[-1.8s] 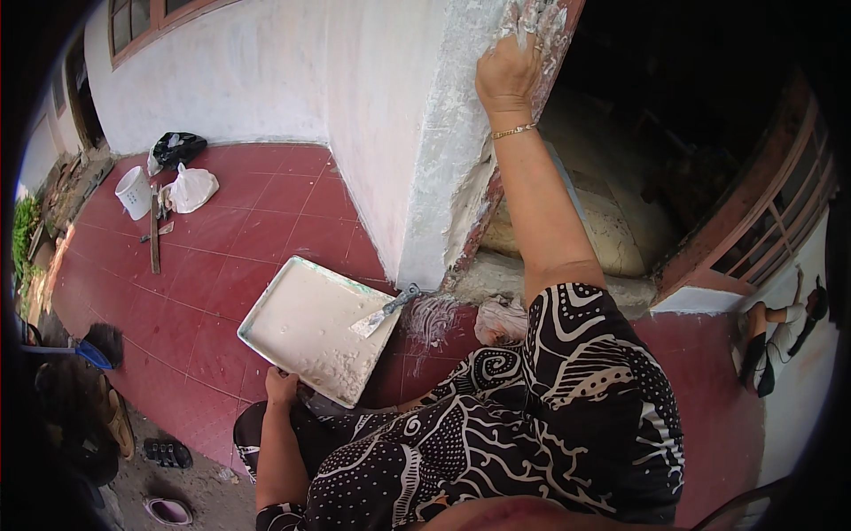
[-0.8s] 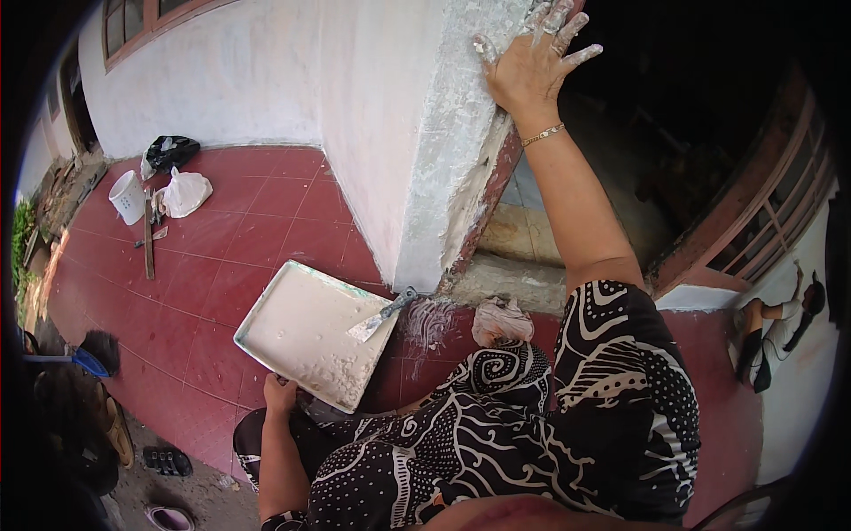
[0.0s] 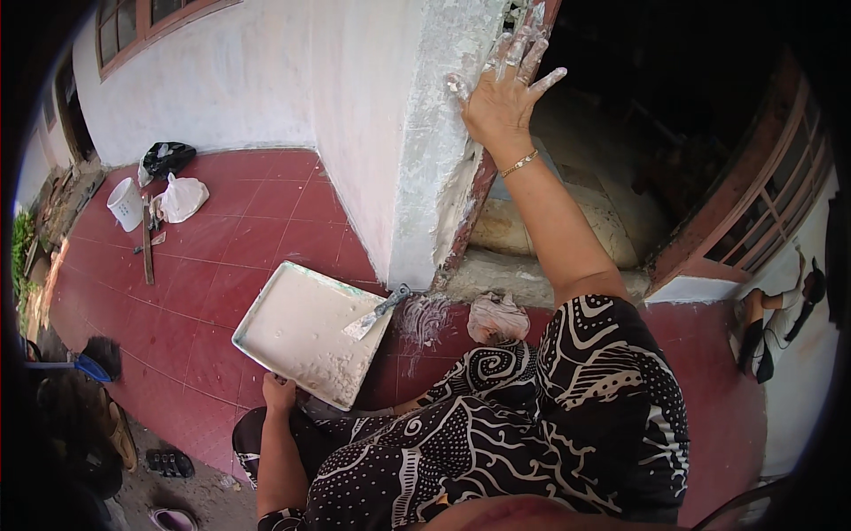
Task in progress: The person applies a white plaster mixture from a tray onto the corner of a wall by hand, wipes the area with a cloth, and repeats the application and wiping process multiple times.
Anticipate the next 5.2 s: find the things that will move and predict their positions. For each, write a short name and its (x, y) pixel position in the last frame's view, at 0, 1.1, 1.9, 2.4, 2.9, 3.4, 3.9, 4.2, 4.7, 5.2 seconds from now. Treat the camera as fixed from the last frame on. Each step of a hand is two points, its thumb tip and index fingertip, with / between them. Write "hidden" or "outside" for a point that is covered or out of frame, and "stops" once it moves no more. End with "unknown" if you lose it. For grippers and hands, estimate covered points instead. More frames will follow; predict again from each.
right hand: (457, 80)/(502, 44) (463, 86)/(495, 46) (455, 88)/(490, 46) (503, 87)/(513, 59) (513, 70)/(511, 66) (503, 66)/(505, 62) (501, 63)/(502, 61) (494, 95)/(495, 89) (493, 111)/(495, 97) (499, 99)/(499, 87)

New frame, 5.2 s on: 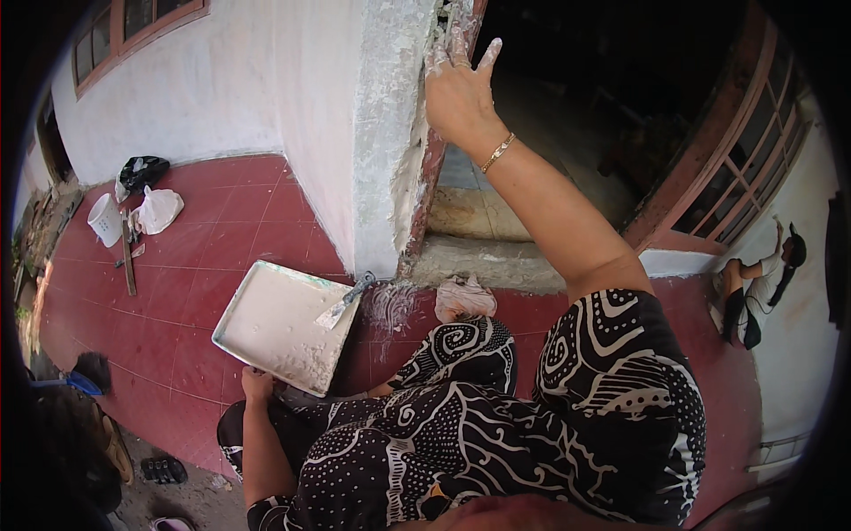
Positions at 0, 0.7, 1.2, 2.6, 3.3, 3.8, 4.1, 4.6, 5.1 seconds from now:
right hand: (439, 87)/(440, 76) (434, 88)/(436, 83) (439, 71)/(441, 63) (442, 63)/(506, 40) (445, 73)/(488, 50) (411, 120)/(417, 104) (405, 122)/(412, 106) (414, 102)/(431, 91) (399, 111)/(424, 93)

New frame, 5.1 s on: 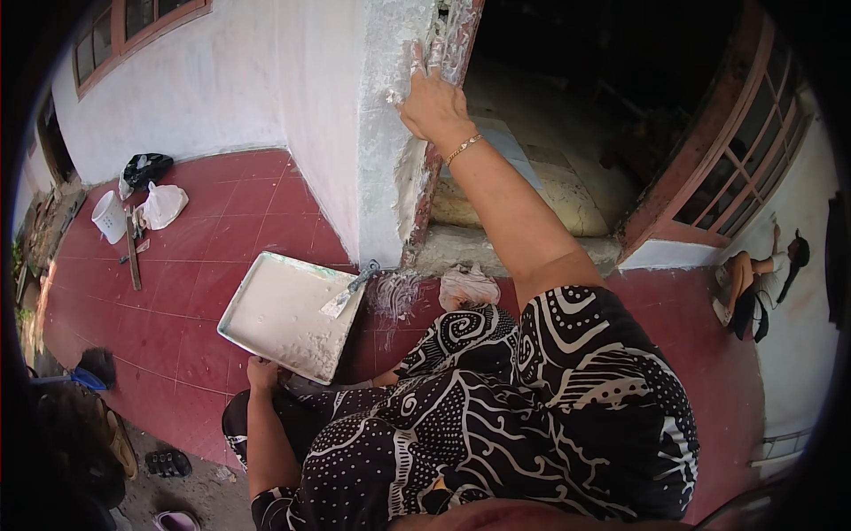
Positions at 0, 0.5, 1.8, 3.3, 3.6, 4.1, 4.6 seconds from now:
right hand: (402, 101)/(427, 83) (399, 72)/(432, 56) (419, 83)/(433, 65) (429, 91)/(433, 79) (436, 60)/(446, 48) (412, 34)/(438, 19) (400, 201)/(412, 177)

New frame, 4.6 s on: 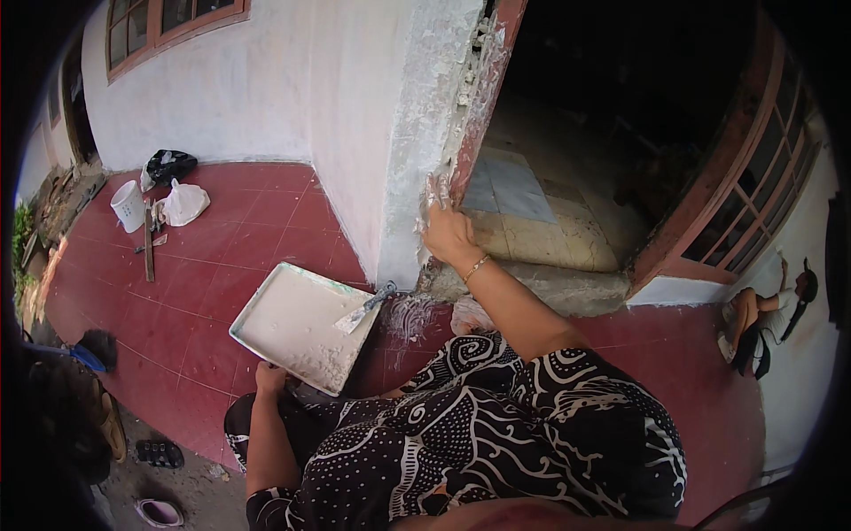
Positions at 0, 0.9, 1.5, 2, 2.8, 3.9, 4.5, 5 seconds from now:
stained beige cloth: (469, 317) (469, 317) (469, 317) (469, 317) (480, 319) (534, 202) (469, 113) (468, 107)
left hand: (283, 369)/(282, 368) (301, 351)/(288, 326) (363, 369)/(362, 359) (299, 376)/(295, 367) (464, 325)/(473, 306) (556, 184)/(549, 154) (526, 56)/(515, 34) (531, 75)/(503, 49)
right hand: (423, 225)/(435, 204) (451, 265)/(418, 277) (467, 266)/(450, 273) (334, 336)/(325, 319) (527, 285)/(499, 280) (532, 291)/(505, 284) (530, 285)/(504, 278) (527, 277)/(499, 274)

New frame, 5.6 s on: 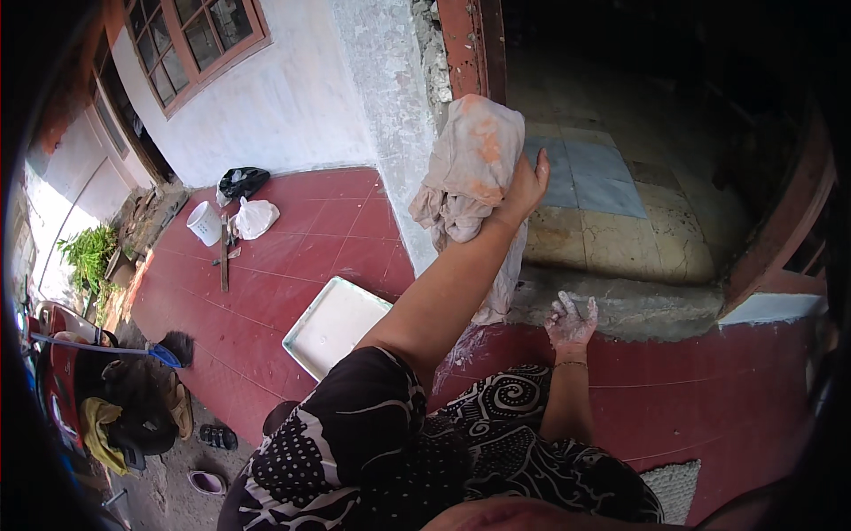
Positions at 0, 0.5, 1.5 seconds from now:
stained beige cloth: (472, 179) (475, 236) (466, 105)
left hand: (549, 155)/(509, 129) (537, 222)/(507, 200) outside

